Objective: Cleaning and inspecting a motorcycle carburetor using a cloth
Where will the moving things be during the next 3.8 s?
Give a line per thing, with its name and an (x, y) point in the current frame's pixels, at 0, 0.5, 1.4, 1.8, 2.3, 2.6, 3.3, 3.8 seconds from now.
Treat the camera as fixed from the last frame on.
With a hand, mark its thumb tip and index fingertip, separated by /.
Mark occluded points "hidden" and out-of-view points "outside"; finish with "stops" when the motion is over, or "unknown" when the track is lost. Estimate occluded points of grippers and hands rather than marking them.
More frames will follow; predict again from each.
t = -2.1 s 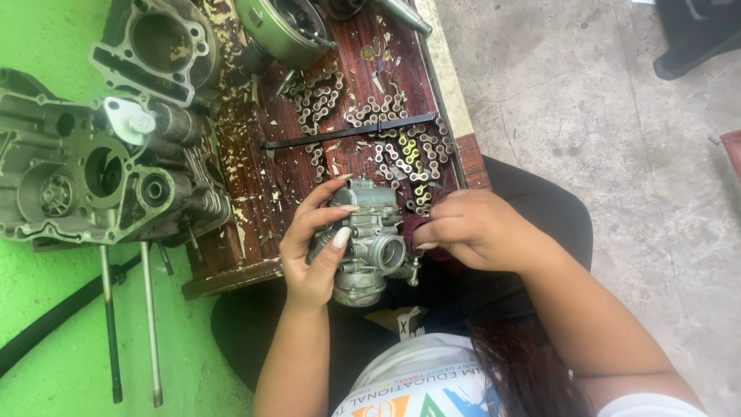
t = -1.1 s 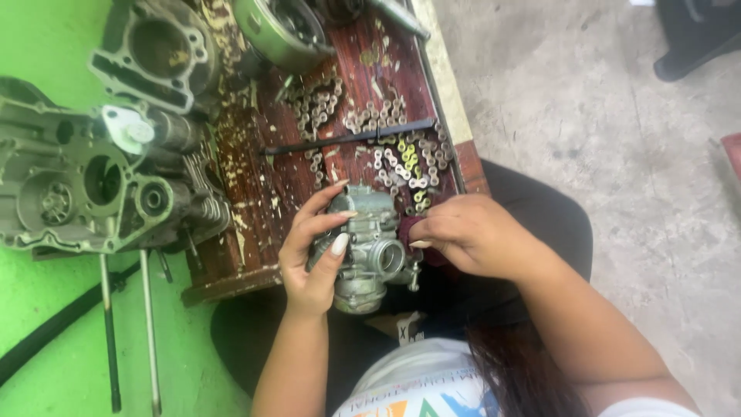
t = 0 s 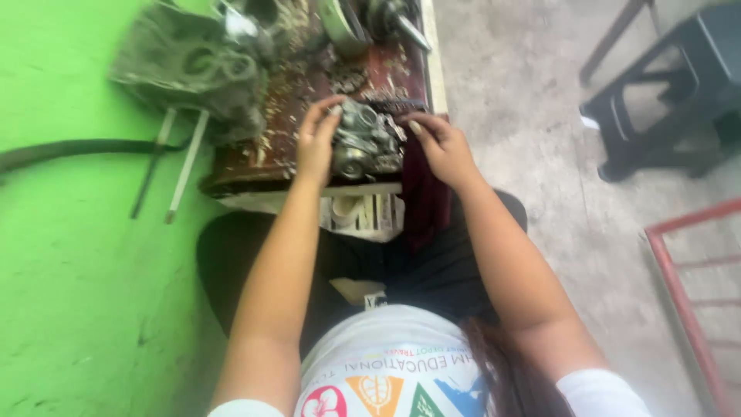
silver metal carburetor: (365, 139) (375, 188) (365, 187) (371, 189) stops
maroon cloth: (424, 195) (423, 230) (423, 251) (420, 248) (418, 249) (419, 251) (423, 266) (421, 273)
left hand: (338, 114)/(340, 99) (369, 164)/(367, 162) (356, 170)/(356, 163) (357, 178)/(358, 164) (366, 184)/(357, 165) (368, 190)/(360, 170) (370, 183)/(358, 173) (367, 183)/(355, 173)
right hand: (412, 126)/(406, 119) (421, 173)/(414, 158) (392, 209)/(387, 180) (397, 204)/(394, 185) (407, 197)/(398, 187) (404, 196)/(400, 185) (387, 207)/(380, 190) (411, 224)/(403, 207)

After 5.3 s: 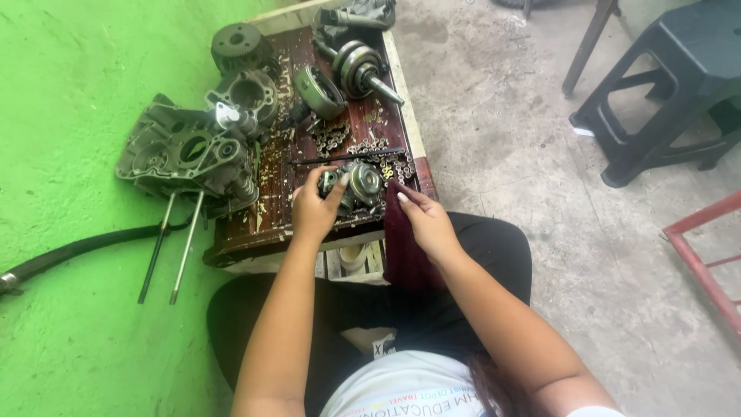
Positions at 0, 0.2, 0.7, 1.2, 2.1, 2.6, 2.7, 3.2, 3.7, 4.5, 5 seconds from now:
maroon cloth: (405, 246) (397, 251) (411, 246) (412, 246) (410, 249) (409, 252) (409, 251) (413, 252) (416, 268) (409, 259) (414, 248)
left hand: (348, 176)/(336, 170) (350, 185)/(335, 172) (361, 202)/(341, 174) (365, 207)/(341, 174) (363, 204)/(339, 172) (366, 206)/(342, 174) (365, 205)/(343, 172) (366, 206)/(342, 174) (361, 204)/(339, 174) (361, 208)/(335, 174) (369, 213)/(338, 169)
right hand: (403, 197)/(398, 185) (374, 210)/(378, 190) (384, 174)/(373, 165) (373, 190)/(368, 177) (382, 181)/(378, 172) (373, 194)/(368, 184) (377, 188)/(375, 180) (377, 193)/(372, 181) (376, 220)/(367, 215) (361, 218)/(358, 187) (369, 197)/(369, 168)

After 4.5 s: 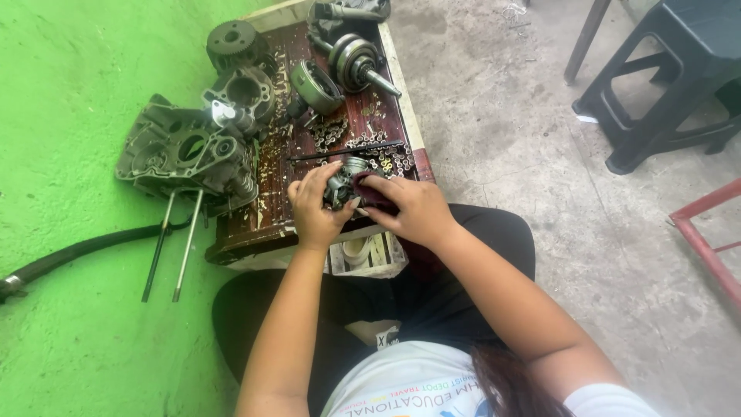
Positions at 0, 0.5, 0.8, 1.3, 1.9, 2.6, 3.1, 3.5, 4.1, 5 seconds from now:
silver metal carburetor: (348, 185) (353, 180) (353, 173) (359, 174) (344, 165) (331, 162) (339, 163) (331, 166) (333, 164) (346, 168)
maroon cloth: (415, 253) (420, 241) (423, 226) stops
left hand: (367, 200)/(341, 165) (375, 205)/(344, 160) (357, 177)/(336, 164) (368, 187)/(340, 153) (353, 169)/(327, 157) (321, 152)/(302, 163) (352, 168)/(321, 156) (343, 173)/(312, 157) (348, 175)/(313, 156) (360, 184)/(327, 154)
right hand: (366, 211)/(364, 178) (375, 189)/(376, 160) (402, 157)/(402, 145) (408, 158)/(403, 148) stops

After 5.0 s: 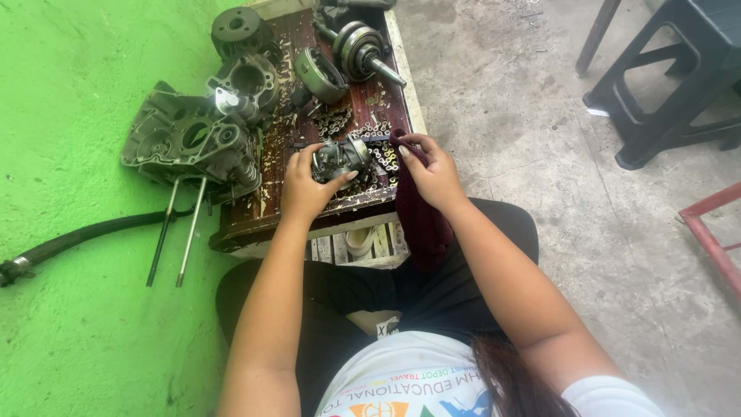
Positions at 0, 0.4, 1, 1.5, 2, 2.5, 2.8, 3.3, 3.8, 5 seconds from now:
silver metal carburetor: (340, 161) (338, 166) (338, 162) (338, 168) (336, 167) (336, 167) (334, 168) (335, 167) (337, 167) (322, 156)
maroon cloth: (420, 218) (420, 218) (418, 218) (411, 216) (412, 230) (405, 220) (407, 229) (409, 230) (408, 222) (413, 209)
left hand: (354, 176)/(322, 147) (318, 152)/(313, 150) (349, 182)/(312, 144) (281, 149)/(316, 145) (348, 182)/(324, 146) (347, 183)/(324, 148) (350, 184)/(325, 147) (347, 185)/(324, 148) (348, 187)/(325, 150) (331, 168)/(308, 153)
right hand: (400, 155)/(398, 143) (397, 155)/(395, 143) (389, 153)/(376, 142) (377, 147)/(365, 135) (373, 165)/(376, 165) (374, 145)/(371, 139) (357, 170)/(350, 146) (367, 170)/(359, 157) (382, 152)/(375, 142) (404, 131)/(401, 125)

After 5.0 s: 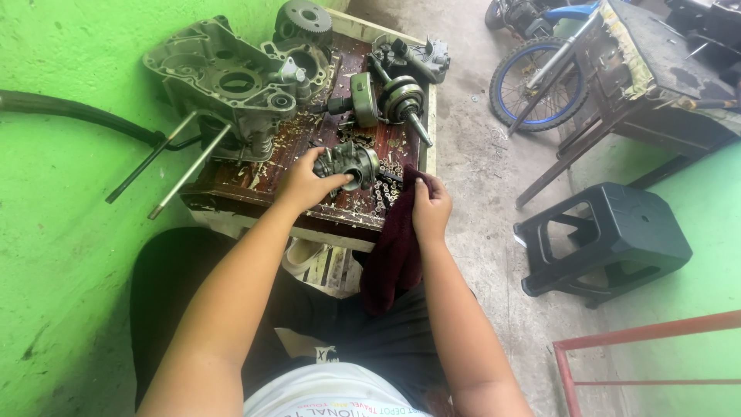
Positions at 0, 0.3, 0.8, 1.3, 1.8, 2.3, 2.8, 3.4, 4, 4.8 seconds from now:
silver metal carburetor: (346, 166) (342, 161) (341, 161) (352, 177) (348, 174) (352, 172) (359, 167) stops
maroon cloth: (393, 249) (391, 249) (392, 250) (390, 249) (382, 261) (391, 248) (395, 260) (398, 248) (397, 249) (396, 242)
left hand: (348, 179)/(329, 154) (342, 166)/(323, 155) (341, 178)/(323, 150) (352, 198)/(342, 156) (351, 197)/(340, 155) (355, 180)/(338, 155) (360, 168)/(344, 153) (363, 163)/(346, 148) (361, 165)/(348, 148) (366, 195)/(345, 150)
right hand: (420, 182)/(417, 175) (418, 183)/(417, 176) (418, 182)/(416, 176) (402, 184)/(398, 172) (374, 188)/(370, 171) (393, 179)/(389, 166) (373, 202)/(368, 190) (384, 186)/(381, 183) (384, 185)/(384, 178) (394, 179)/(390, 168)

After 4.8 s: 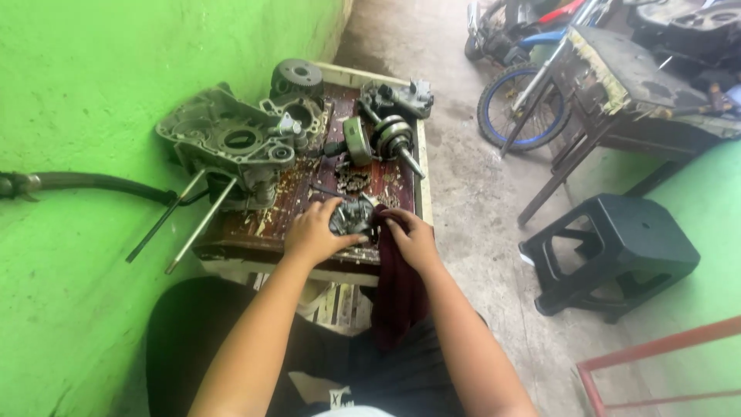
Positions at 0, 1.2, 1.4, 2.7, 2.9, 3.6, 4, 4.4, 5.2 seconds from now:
maroon cloth: (397, 284) (393, 286) (390, 285) (388, 290) (390, 283) (389, 288) (390, 295) (385, 300) (388, 302)
left hand: (364, 242)/(340, 201) (364, 247)/(342, 207) (362, 249)/(342, 207) (355, 245)/(339, 205) (356, 245)/(339, 205) (354, 244)/(338, 205) (355, 244)/(338, 206) (349, 248)/(338, 204) (352, 241)/(336, 202)
right hand: (388, 223)/(384, 213) (404, 213)/(404, 211) (397, 210)/(397, 207) (374, 226)/(371, 218) (380, 218)/(378, 209) (364, 231)/(370, 214) (365, 236)/(357, 222) (366, 243)/(358, 231) (378, 243)/(375, 238)

